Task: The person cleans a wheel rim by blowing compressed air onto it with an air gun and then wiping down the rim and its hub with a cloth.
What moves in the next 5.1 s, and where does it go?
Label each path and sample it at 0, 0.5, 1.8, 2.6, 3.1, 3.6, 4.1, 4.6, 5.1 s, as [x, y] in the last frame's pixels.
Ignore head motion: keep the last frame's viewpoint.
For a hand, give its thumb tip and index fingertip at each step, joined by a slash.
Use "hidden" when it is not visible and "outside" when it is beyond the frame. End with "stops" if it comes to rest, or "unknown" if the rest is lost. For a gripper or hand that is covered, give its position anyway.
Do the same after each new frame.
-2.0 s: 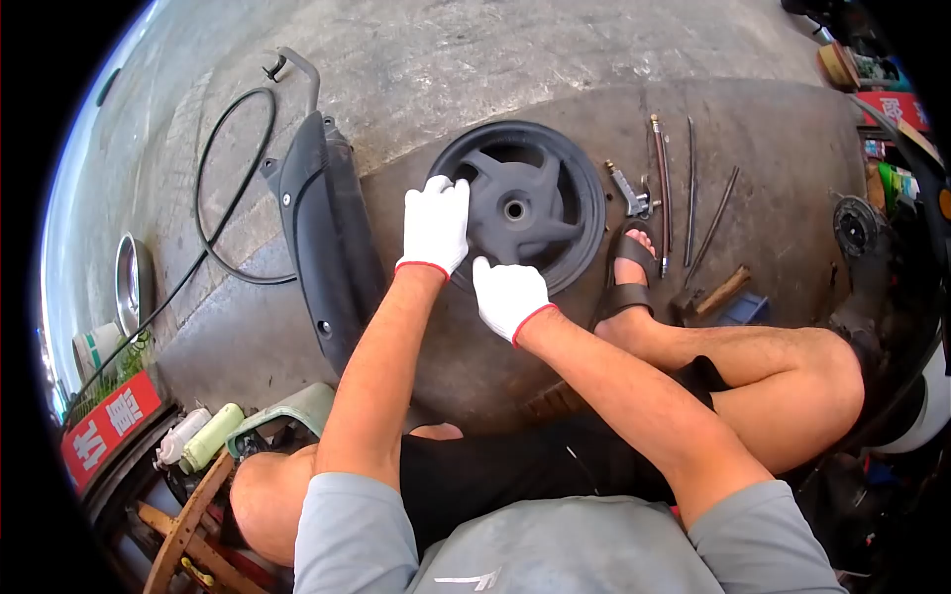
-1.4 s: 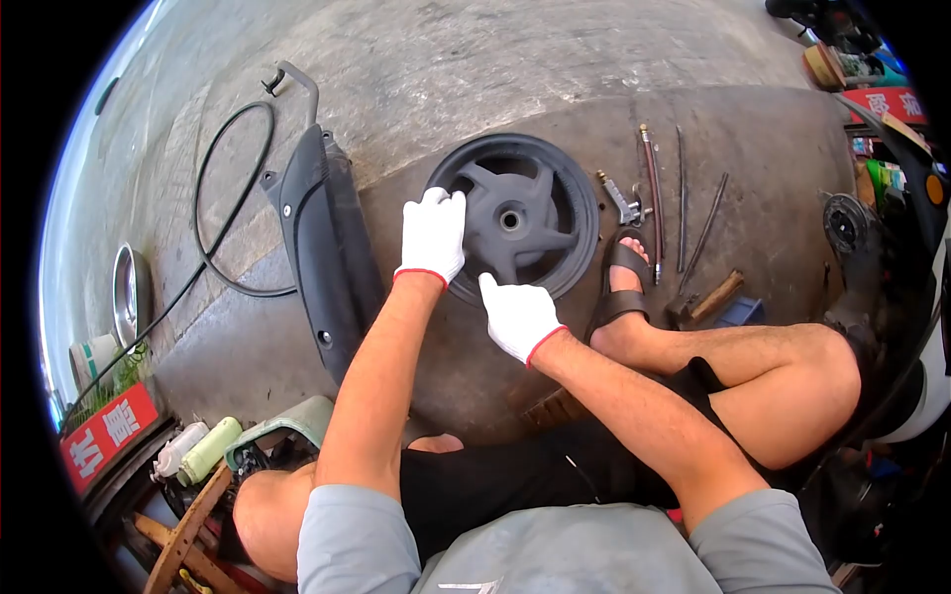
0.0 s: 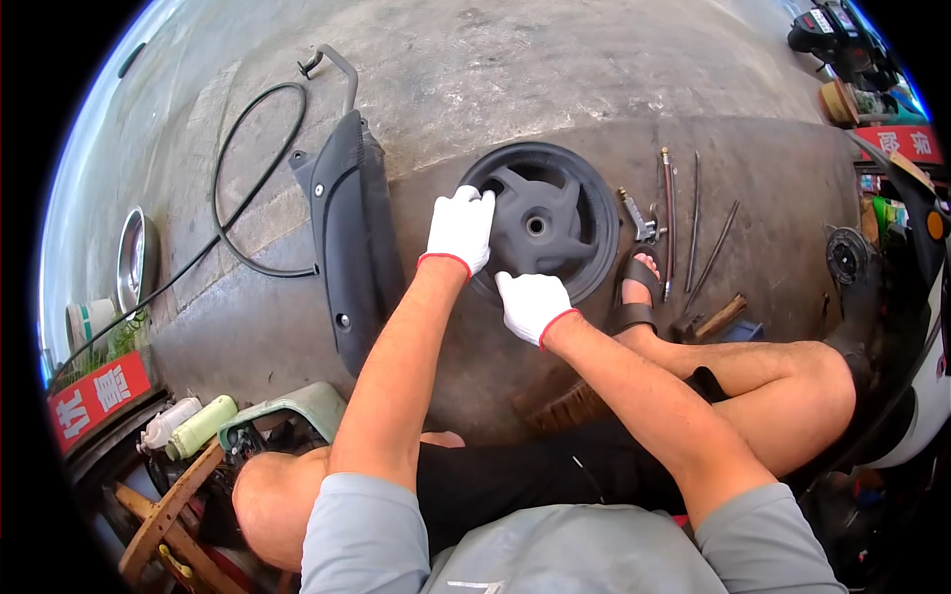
left hand: [480, 242]/[487, 197] [480, 240]/[488, 195] [487, 248]/[493, 194] [488, 247]/[493, 193] [489, 245]/[494, 190] [488, 249]/[492, 195] [501, 272]/[493, 266] [499, 265]/[494, 268] [499, 271]/[494, 276]
right hand: [509, 296]/[512, 294] [516, 293]/[511, 276] [510, 294]/[511, 290] [512, 292]/[513, 291] [508, 288]/[512, 289] [522, 302]/[523, 298] [575, 250]/[580, 239] stops

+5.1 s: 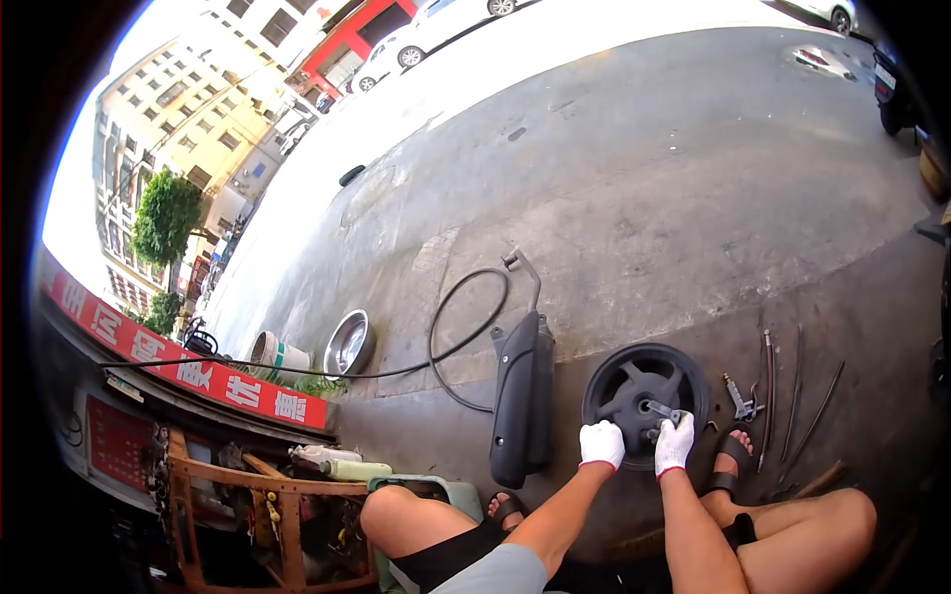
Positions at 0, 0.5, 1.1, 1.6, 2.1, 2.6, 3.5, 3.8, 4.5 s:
slim metal utility knife: [663, 411] [665, 410] [667, 407] [658, 406] [643, 413] [598, 457] hidden hidden hidden
small curved black rubber valve piece: hidden hidden [445, 430] [437, 440] [430, 451] stops
left hand: [613, 434]/[610, 438] [619, 438]/[607, 445] [438, 432]/[434, 437] [449, 384]/[443, 377] [579, 428]/[583, 419] [587, 434]/[598, 431] [595, 438]/[601, 432] [596, 436]/[598, 432] [598, 429]/[600, 422]
right hand: [666, 422]/[670, 415] [666, 421]/[671, 412] [677, 411]/[672, 410] [668, 409]/[666, 400] [637, 424]/[635, 415] [603, 438]/[604, 445] stops

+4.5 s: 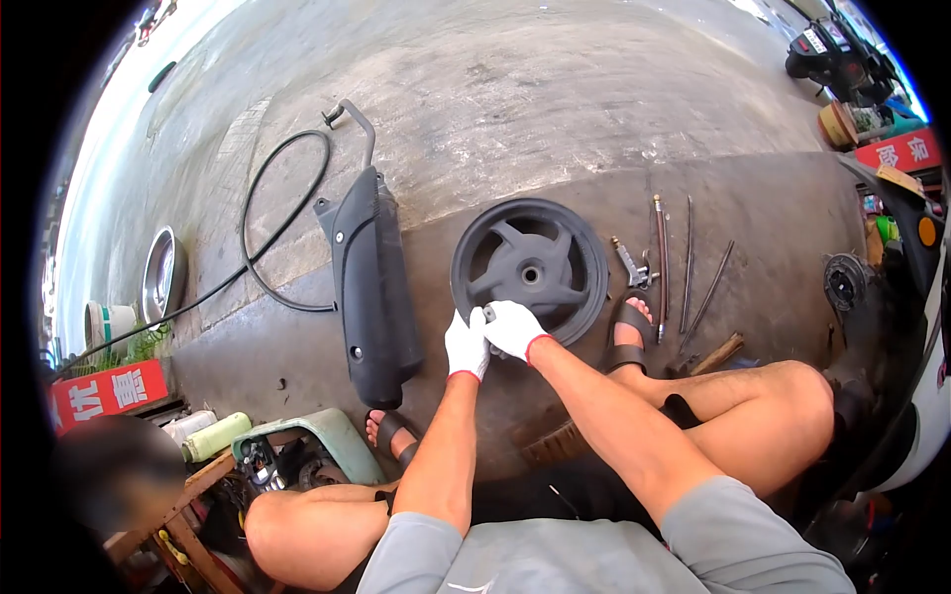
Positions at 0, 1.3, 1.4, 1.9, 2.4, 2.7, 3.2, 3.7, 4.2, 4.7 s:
slim metal utility knife: hidden [500, 351] [497, 349] [499, 349] [493, 348] [499, 359] [507, 375] [455, 327] [167, 539] [139, 564]
small round black rubber valve piece: hidden [447, 334] [444, 326] hidden hidden hidden [304, 382] stops
left hand: [477, 311]/[474, 301] [433, 328]/[445, 330] [433, 314]/[438, 314] [296, 340]/[289, 342] [299, 352]/[298, 356] [282, 331]/[268, 327] [450, 270]/[442, 256] [448, 329]/[432, 325] [158, 549]/[161, 544] [150, 558]/[147, 561]
right hand: [481, 321]/[485, 332] [492, 329]/[489, 334] [492, 326]/[490, 323] [489, 328]/[487, 324] [491, 323]/[488, 320] [473, 364]/[473, 360] [516, 384]/[508, 378] [460, 340]/[444, 318] [427, 310]/[413, 290] [490, 271]/[486, 257]

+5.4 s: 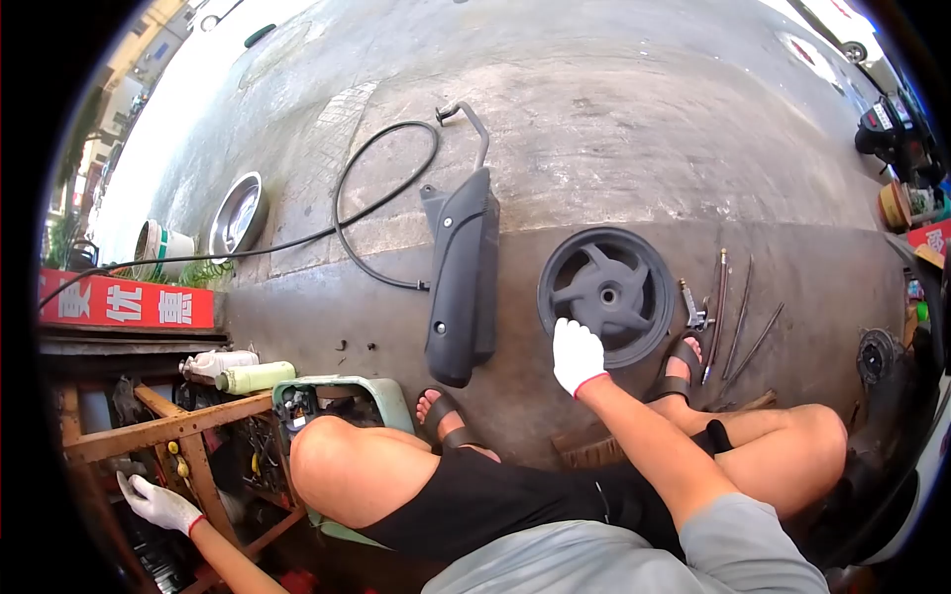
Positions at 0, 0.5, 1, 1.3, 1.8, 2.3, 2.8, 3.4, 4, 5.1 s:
black five-spoke wheel rim: [606, 296] [619, 256] [629, 244] stops
metal air blow gun: [692, 309] [692, 309] [692, 309] [692, 309] [692, 309] [692, 309] [691, 297] [777, 269] [669, 349] [667, 244]
black air hose with coupler: [337, 227] [337, 227] [337, 227] [337, 227] [337, 227] [330, 230] [351, 229] [387, 234] [372, 239] [358, 250]
left hand: [129, 478]/[118, 472] [186, 365]/[176, 325] [434, 287]/[459, 247] [386, 239]/[399, 210] [394, 285]/[391, 268] [398, 282]/[388, 277] [382, 244]/[379, 235] [516, 278]/[520, 253] [601, 377]/[596, 348] [580, 332]/[578, 301]
right hand: [564, 343]/[565, 333] [644, 241]/[633, 227] [678, 228]/[667, 213] [679, 228]/[669, 215] [667, 223]/[668, 204] [780, 283]/[777, 272] [693, 309]/[703, 301] [780, 271]/[773, 258] [694, 371]/[686, 354] [697, 250]/[703, 194]

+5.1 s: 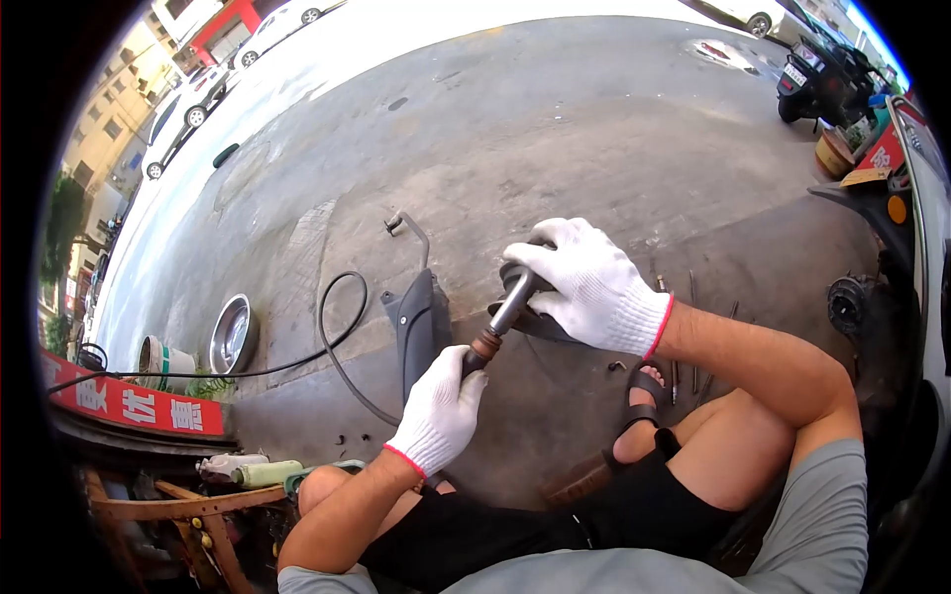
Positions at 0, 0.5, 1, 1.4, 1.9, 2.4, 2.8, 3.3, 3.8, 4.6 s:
black five-spoke wheel rim: [547, 309] [547, 309] [565, 300] [560, 301] [553, 299] [558, 299] [556, 298] [555, 300] [543, 302] [554, 310]
metal air blow gun: [519, 294] [647, 261] [619, 310] [602, 283] [583, 274] [582, 285] [600, 278] [606, 270] [596, 259] [589, 270]
black air hose with coupler: [328, 349] [367, 398] [413, 428] [446, 413] [441, 399] [441, 402] [430, 411] [452, 418] [438, 404] [443, 420]
left hand: [477, 376]/[472, 354] [568, 344]/[577, 319] [534, 279]/[541, 252] [536, 279]/[544, 251] [530, 279]/[538, 252] [527, 278]/[535, 252] [526, 278]/[535, 253] [517, 292]/[532, 254] [504, 318]/[501, 279] [509, 306]/[525, 268]
right hand: [535, 291]/[526, 249] [628, 265]/[621, 258] [607, 317]/[612, 320] [595, 293]/[604, 288] [580, 289]/[587, 282] [578, 300]/[585, 293] [591, 286]/[603, 283] [596, 281]/[603, 270] [586, 271]/[593, 253] [586, 293]/[584, 267]

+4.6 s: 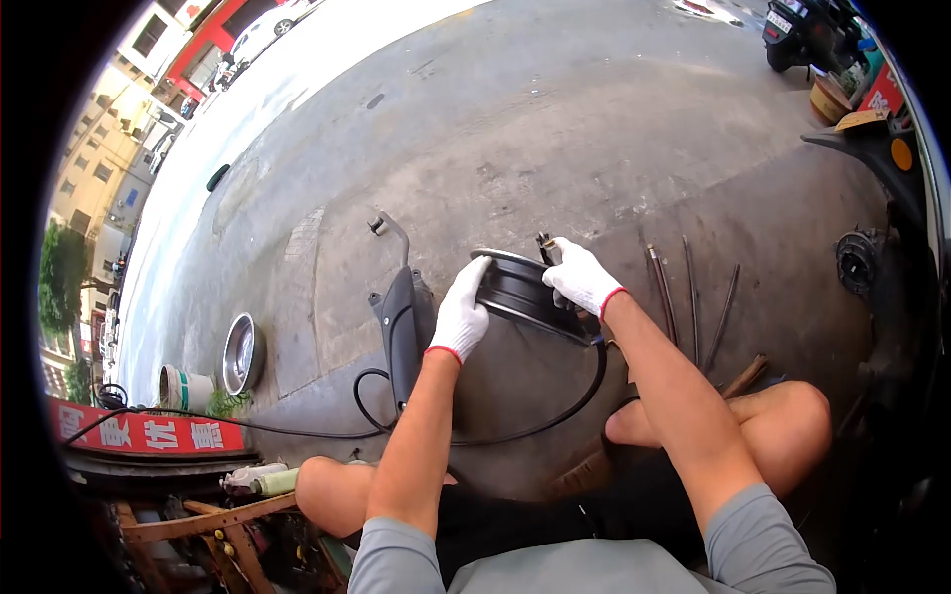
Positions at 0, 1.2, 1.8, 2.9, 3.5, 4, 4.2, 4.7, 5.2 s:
black five-spoke wheel rim: [532, 296] [504, 357] [506, 356] [501, 367] [498, 366] [507, 358] [523, 344] [523, 314] [505, 308]
metal air blow gun: [551, 252] [484, 364] [483, 357] [497, 351] [496, 347] [493, 357] [531, 326] [603, 307] [587, 314]
black air hose with coupler: [385, 431] [405, 403] [418, 391] [447, 370] [452, 365] [431, 385] [420, 403] [383, 429] [361, 430]
left hand: [474, 299]/[487, 259] [440, 355]/[450, 354] [427, 351]/[449, 349] [443, 356]/[464, 361] [439, 357]/[456, 356] [444, 355]/[460, 359] [461, 337]/[471, 336] [489, 293]/[495, 291] [479, 277]/[478, 250]
right hand: [550, 278]/[550, 249] [492, 375]/[494, 375] [488, 369]/[497, 364] [503, 359]/[511, 359] [503, 357]/[509, 357] [499, 368]/[505, 362] [528, 339]/[534, 333] [585, 314]/[595, 306] [572, 324]/[577, 308]

